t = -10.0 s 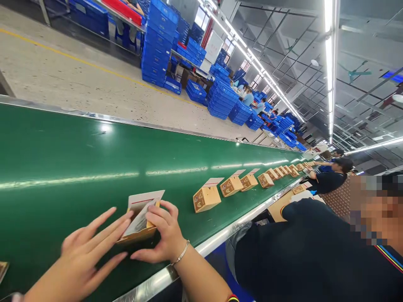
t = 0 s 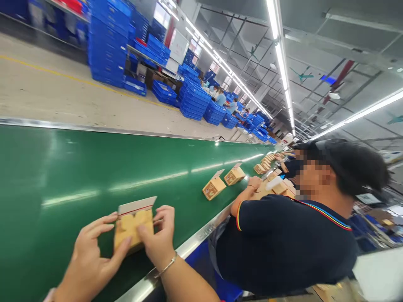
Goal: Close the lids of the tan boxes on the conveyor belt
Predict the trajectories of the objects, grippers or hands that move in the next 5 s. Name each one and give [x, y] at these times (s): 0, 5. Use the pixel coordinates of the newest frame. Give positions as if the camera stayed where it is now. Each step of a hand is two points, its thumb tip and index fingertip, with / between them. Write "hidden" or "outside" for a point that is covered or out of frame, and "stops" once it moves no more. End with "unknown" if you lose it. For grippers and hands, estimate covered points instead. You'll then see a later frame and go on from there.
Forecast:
right hand: [137, 227]/[147, 223] [101, 271]/[107, 255]

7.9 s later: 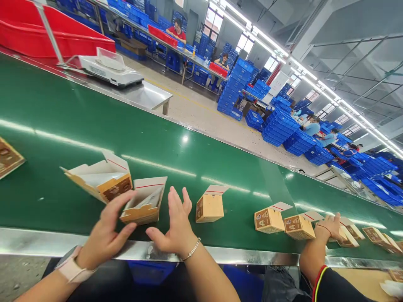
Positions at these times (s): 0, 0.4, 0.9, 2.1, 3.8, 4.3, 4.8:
tan cardboard box: [103, 198] [162, 207] [178, 209] [267, 220] stops
tan cardboard box: [9, 159] [9, 159] [9, 159] [9, 159] [9, 159] [155, 191] [169, 189]
right hand: [142, 238]/[163, 198] [167, 204]/[169, 207] [188, 208]/[199, 199] [184, 231]/[207, 213] [146, 223]/[163, 193] [141, 213]/[146, 209] [175, 186]/[186, 180]

